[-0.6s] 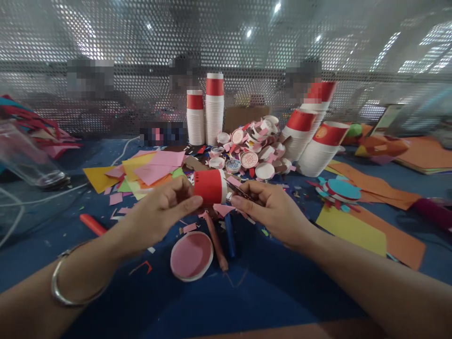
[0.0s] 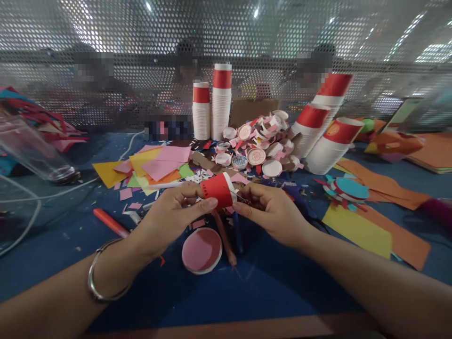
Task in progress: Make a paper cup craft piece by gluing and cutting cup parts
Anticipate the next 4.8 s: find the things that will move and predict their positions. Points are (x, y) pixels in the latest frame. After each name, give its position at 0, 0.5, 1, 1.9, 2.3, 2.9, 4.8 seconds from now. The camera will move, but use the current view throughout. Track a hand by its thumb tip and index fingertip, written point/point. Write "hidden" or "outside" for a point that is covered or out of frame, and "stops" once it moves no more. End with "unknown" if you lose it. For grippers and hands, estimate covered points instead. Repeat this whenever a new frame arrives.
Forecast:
red and white cut paper cup: (218, 191) (215, 193) (187, 200) (200, 242) (200, 243) (185, 213) (200, 194)
left hand: (219, 200)/(220, 201) (223, 206)/(226, 204) (199, 199)/(191, 201) (209, 270)/(217, 226) (206, 273)/(216, 233) (199, 224)/(192, 200) (204, 207)/(200, 176)
right hand: (231, 205)/(233, 205) (230, 207)/(235, 210) (235, 202)/(238, 205) (236, 204)/(239, 204) (237, 205)/(240, 205) (238, 204)/(239, 203) (240, 202)/(241, 201)

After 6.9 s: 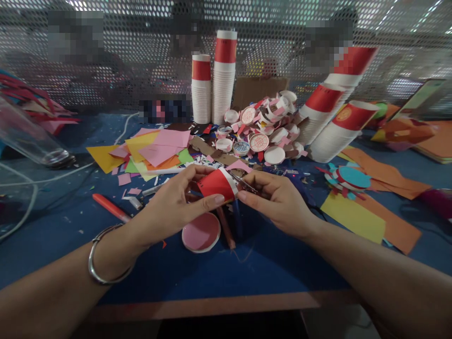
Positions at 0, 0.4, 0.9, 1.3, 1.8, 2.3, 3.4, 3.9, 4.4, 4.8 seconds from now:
red and white cut paper cup: (218, 186) (221, 187) (220, 195) (216, 199) (216, 206) (207, 218) (202, 227) (202, 226) (194, 205) (183, 206)
left hand: (228, 198)/(216, 175) (213, 176)/(217, 166) (223, 210)/(221, 180) (223, 211)/(218, 181) (218, 205)/(219, 191) (194, 234)/(189, 236) (210, 258)/(227, 209) (214, 258)/(225, 207) (205, 221)/(212, 185) (198, 227)/(193, 173)

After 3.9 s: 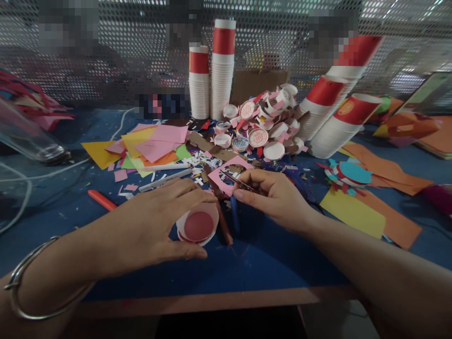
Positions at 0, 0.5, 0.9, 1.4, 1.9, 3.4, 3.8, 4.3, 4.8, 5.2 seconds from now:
red and white cut paper cup: (198, 222) (189, 201) (178, 202) (193, 203) (192, 223) (216, 179) (218, 179) (209, 159) (210, 159) (212, 162)
small metal scissors: (240, 182) (241, 181) (241, 180) (240, 180) (241, 179) (246, 176) (246, 172) (236, 181) (228, 183) (228, 183)
left hand: (209, 254)/(222, 203) (200, 217)/(208, 181) (193, 223)/(188, 168) (196, 222)/(193, 184) (200, 241)/(207, 209) (223, 189)/(211, 181) (217, 188)/(210, 190) (211, 173)/(201, 183) (216, 179)/(207, 187) (214, 182)/(210, 191)
right hand: (232, 193)/(236, 195) (232, 191)/(237, 195) (232, 190)/(237, 193) (232, 189)/(237, 193) (233, 189)/(238, 193) (230, 186)/(234, 188) (232, 186)/(237, 187) (238, 177)/(243, 200) (231, 183)/(239, 202) (231, 183)/(234, 202)

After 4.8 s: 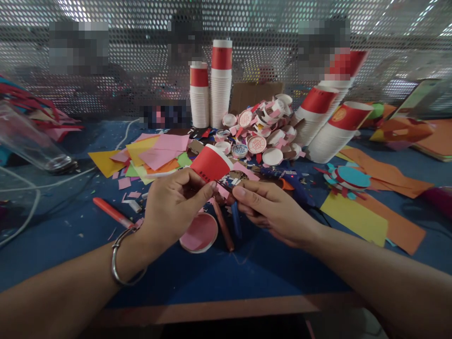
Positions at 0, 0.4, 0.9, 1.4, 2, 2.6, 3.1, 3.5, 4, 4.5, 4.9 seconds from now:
red and white cut paper cup: (211, 166) (213, 168) (224, 176) (213, 167) stops
left hand: (217, 185)/(209, 193) (215, 188)/(212, 196) (219, 189)/(216, 201) (213, 173)/(207, 182) (208, 172)/(205, 176) (216, 181)/(207, 184) (212, 184)/(207, 188) (212, 187)/(206, 188) (212, 186)/(207, 186) (216, 182)/(207, 184) (213, 185)/(207, 186)

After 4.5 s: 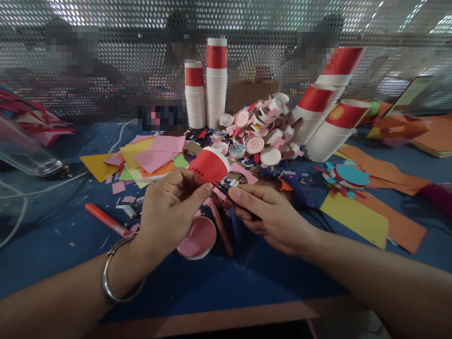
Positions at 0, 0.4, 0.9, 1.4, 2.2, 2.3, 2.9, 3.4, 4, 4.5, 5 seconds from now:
red and white cut paper cup: (208, 167) (208, 167) (208, 167) (224, 169) (219, 176) (219, 176) (219, 176) (217, 174) (218, 176) (217, 172) (219, 176)
left hand: (213, 186)/(204, 188) (210, 188)/(203, 189) (211, 191)/(207, 193) (224, 191)/(220, 194) (220, 188)/(214, 197) (220, 188)/(215, 197) (215, 181)/(213, 191) (211, 180)/(207, 188) (218, 188)/(211, 197) (218, 186)/(212, 198) (221, 193)/(215, 206)

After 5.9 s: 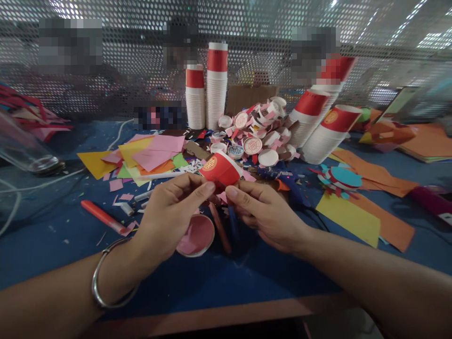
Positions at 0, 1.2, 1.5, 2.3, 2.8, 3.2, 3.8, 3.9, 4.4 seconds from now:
red and white cut paper cup: (221, 170) (220, 176) (220, 175) (222, 173) (221, 176) (221, 175) (221, 172) (221, 171) (227, 159)
small metal scissors: (223, 188) (223, 193) (223, 193) (224, 191) (225, 193) (224, 192) (221, 192) (220, 190) (227, 178)
left hand: (218, 183)/(217, 191) (222, 189)/(215, 198) (223, 189)/(217, 198) (222, 183)/(220, 190) (221, 188)/(220, 195) (218, 179)/(214, 188) (222, 183)/(213, 189) (222, 181)/(213, 188) (224, 169)/(221, 176)
right hand: (225, 187)/(233, 206) (224, 191)/(235, 208) (222, 191)/(232, 207) (223, 190)/(234, 207) (223, 191)/(232, 208) (224, 190)/(234, 208) (221, 191)/(228, 209) (219, 191)/(228, 207) (229, 174)/(238, 194)

